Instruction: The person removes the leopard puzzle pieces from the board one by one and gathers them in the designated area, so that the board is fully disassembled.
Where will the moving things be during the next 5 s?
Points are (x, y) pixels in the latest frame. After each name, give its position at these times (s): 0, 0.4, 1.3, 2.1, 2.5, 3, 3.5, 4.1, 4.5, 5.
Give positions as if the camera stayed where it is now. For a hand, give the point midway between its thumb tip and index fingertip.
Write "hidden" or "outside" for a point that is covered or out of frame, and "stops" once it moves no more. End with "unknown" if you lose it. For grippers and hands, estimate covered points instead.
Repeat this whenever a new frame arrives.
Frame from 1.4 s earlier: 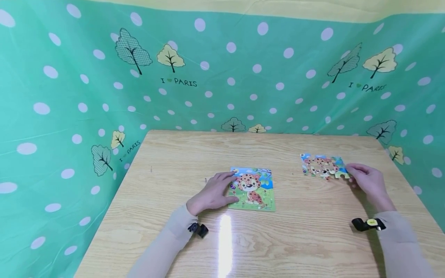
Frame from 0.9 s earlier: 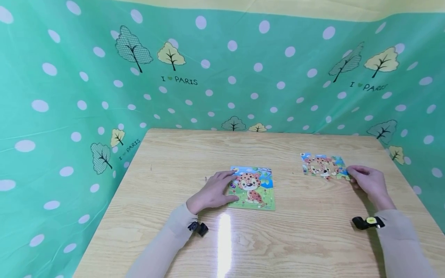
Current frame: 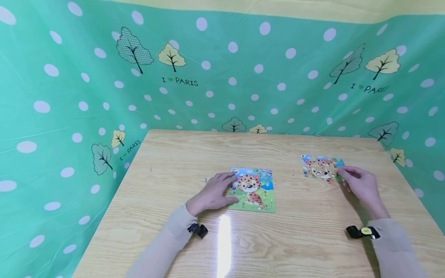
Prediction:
right hand: (339, 169) (328, 171) (302, 176) (283, 182) (273, 183) (259, 185) (244, 188) (235, 199) stops

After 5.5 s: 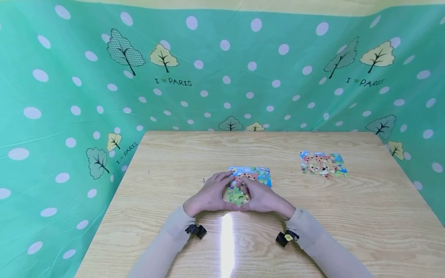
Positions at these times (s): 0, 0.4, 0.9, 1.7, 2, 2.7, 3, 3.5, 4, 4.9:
green grass corner puzzle piece: (236, 197) (235, 196) (240, 195) (253, 192) (261, 189) (275, 183) (280, 183) (289, 181) (300, 184) (314, 184)
right hand: (235, 201) (237, 192) (242, 189) (253, 187) (261, 183) (277, 177) (283, 177) (294, 175) (303, 178) (317, 179)

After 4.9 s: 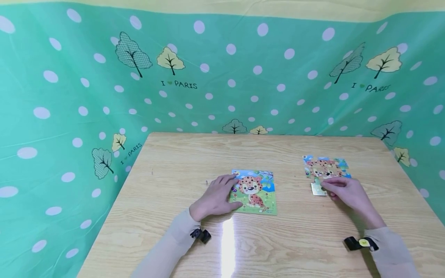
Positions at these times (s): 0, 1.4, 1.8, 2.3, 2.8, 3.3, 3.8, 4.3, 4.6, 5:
right hand: (321, 183) (318, 184) (312, 184) (279, 189) (250, 202) (248, 206) (248, 207) (250, 205) (253, 201) (254, 198)

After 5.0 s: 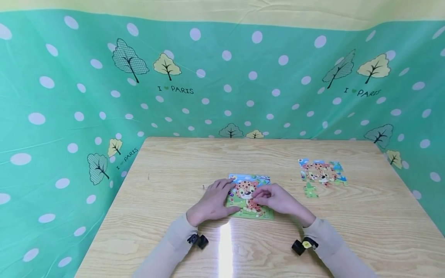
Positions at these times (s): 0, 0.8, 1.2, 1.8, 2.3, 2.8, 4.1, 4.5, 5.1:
leopard body and paws puzzle piece: (252, 206) (255, 205) (259, 203) (268, 199) (277, 194) (285, 195) (322, 191) (329, 192) (327, 193)
right hand: (251, 201) (254, 199) (261, 195) (270, 192) (279, 189) (289, 188) (328, 186) (335, 186) (331, 188)

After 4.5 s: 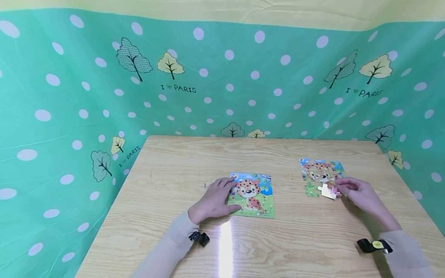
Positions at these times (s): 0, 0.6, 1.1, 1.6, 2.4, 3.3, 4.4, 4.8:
right hand: (336, 186) (332, 188) (333, 186) (329, 185) (310, 187) (286, 192) (253, 207) (256, 207)

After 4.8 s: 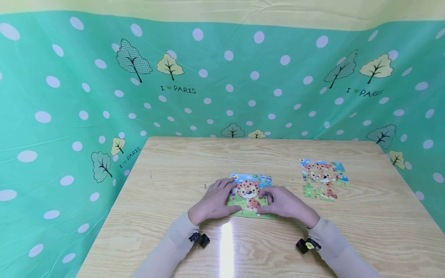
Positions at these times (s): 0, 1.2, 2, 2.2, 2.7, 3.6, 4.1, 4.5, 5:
green corner puzzle piece with leopard tail: hidden (267, 211) (266, 207) (265, 206) (271, 204) (295, 198) (308, 196) (321, 192) (335, 191)
right hand: (256, 208) (261, 205) (263, 197) (263, 197) (269, 193) (293, 187) (307, 184) (320, 181) (335, 180)

